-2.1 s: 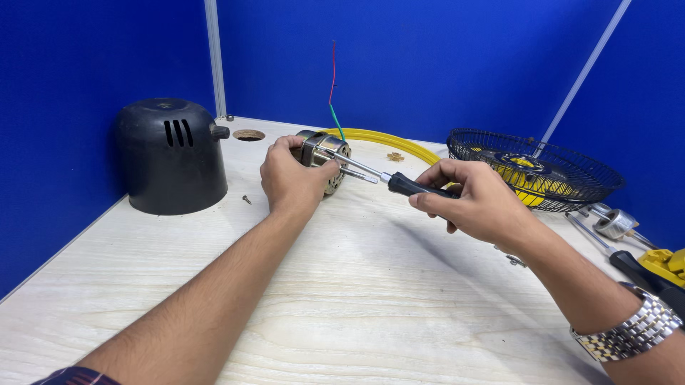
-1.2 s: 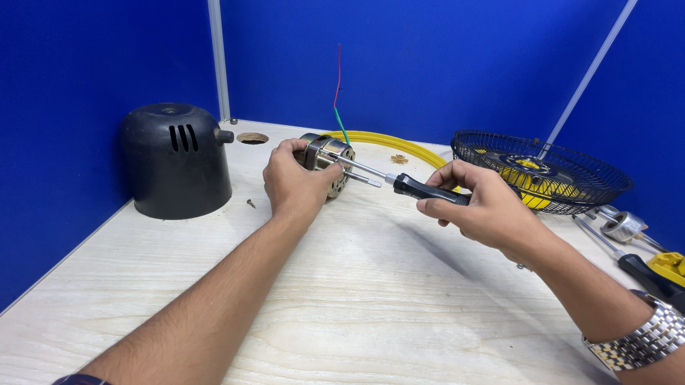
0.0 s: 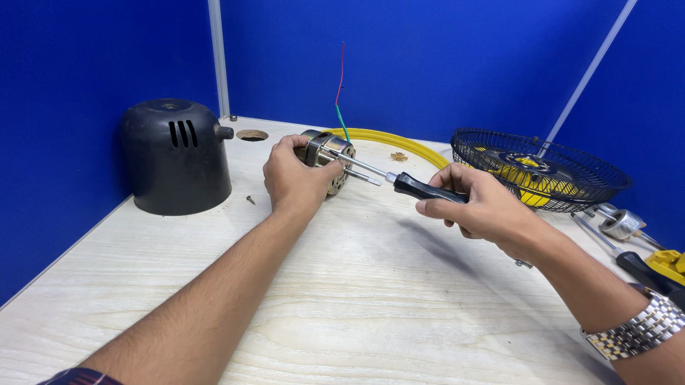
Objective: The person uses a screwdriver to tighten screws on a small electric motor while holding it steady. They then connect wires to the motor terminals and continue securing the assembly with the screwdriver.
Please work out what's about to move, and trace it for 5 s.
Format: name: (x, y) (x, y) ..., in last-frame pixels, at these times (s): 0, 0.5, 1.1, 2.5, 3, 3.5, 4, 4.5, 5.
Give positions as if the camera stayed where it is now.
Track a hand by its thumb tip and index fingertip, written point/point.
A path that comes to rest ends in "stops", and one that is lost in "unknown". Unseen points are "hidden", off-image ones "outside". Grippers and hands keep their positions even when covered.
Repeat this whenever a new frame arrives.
black-handled screwdriver: (406, 184) (406, 185) (403, 184) (407, 185) (403, 182) (405, 179) (409, 172) (407, 168) (403, 173)
right hand: (419, 208)/(428, 201) (423, 207)/(431, 204) (423, 197)/(424, 201) (414, 211)/(425, 195) (421, 195)/(428, 204) (424, 189)/(432, 185) (453, 172)/(464, 157) (453, 164)/(445, 169) (441, 188)/(446, 181)

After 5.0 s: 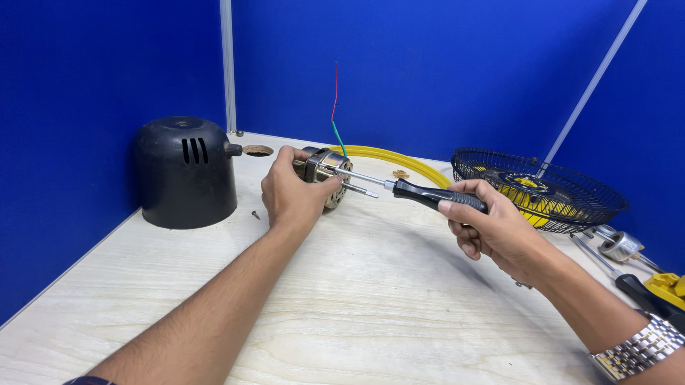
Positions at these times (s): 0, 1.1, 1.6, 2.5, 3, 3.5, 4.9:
right hand: (442, 205)/(448, 198) (459, 184)/(465, 211) (447, 201)/(458, 206) (453, 203)/(462, 215) (459, 192)/(465, 219) (456, 202)/(472, 215) (452, 202)/(462, 218)

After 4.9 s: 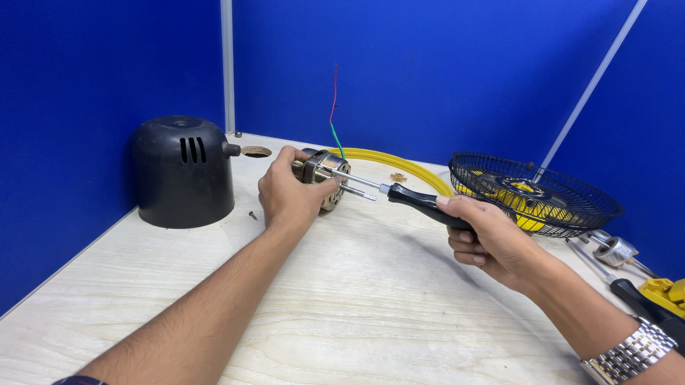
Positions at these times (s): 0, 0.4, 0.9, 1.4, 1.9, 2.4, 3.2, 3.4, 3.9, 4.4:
right hand: (448, 204)/(458, 220) (444, 200)/(453, 217) (445, 202)/(459, 213) (452, 192)/(457, 213) (453, 186)/(452, 210) (447, 201)/(450, 203) (458, 183)/(450, 207) (461, 180)/(436, 208) (444, 202)/(450, 206) (451, 199)/(455, 219)

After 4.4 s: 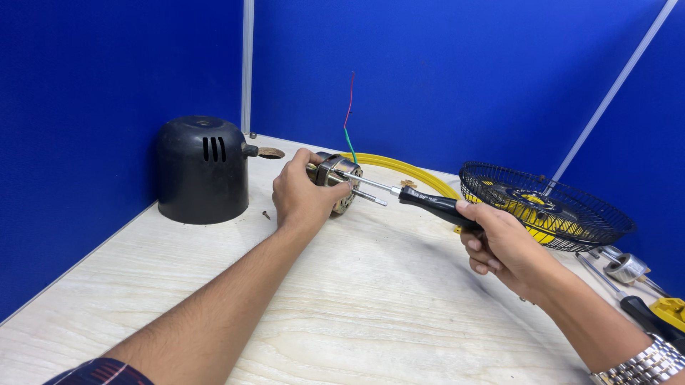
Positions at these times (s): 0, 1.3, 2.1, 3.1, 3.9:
right hand: (465, 209)/(468, 229) (457, 205)/(464, 224) (459, 202)/(467, 230) (455, 221)/(468, 225) (458, 213)/(467, 223)

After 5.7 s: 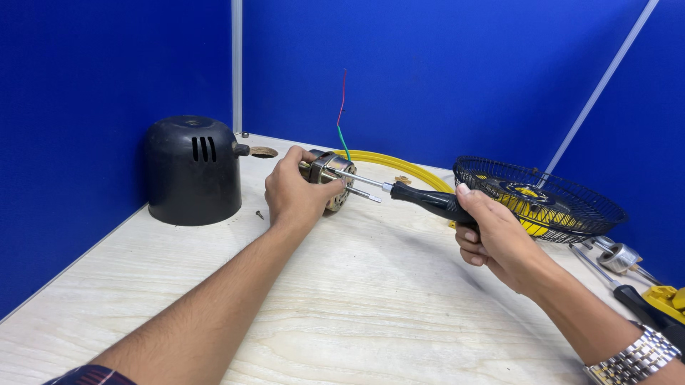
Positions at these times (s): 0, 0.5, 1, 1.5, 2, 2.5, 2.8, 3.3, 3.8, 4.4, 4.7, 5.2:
right hand: (461, 188)/(458, 214) (445, 213)/(450, 213) (446, 210)/(460, 213) (450, 203)/(471, 218) (450, 204)/(466, 222) (449, 192)/(447, 229) (451, 199)/(462, 223) (450, 204)/(459, 228) (446, 199)/(450, 234) (445, 207)/(460, 225) stops

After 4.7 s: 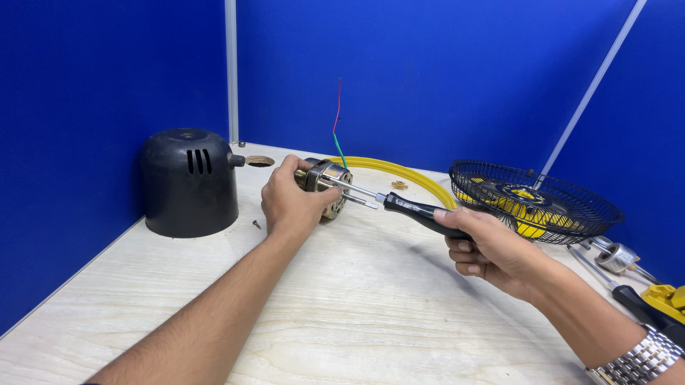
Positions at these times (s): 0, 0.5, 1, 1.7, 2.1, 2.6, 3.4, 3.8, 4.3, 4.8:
right hand: (441, 215)/(457, 231) (439, 217)/(458, 227) (441, 209)/(458, 224) (448, 201)/(459, 227) (451, 200)/(461, 229) (447, 203)/(459, 227) (448, 196)/(458, 228) (445, 200)/(451, 223) (441, 205)/(447, 225) (446, 201)/(445, 231)

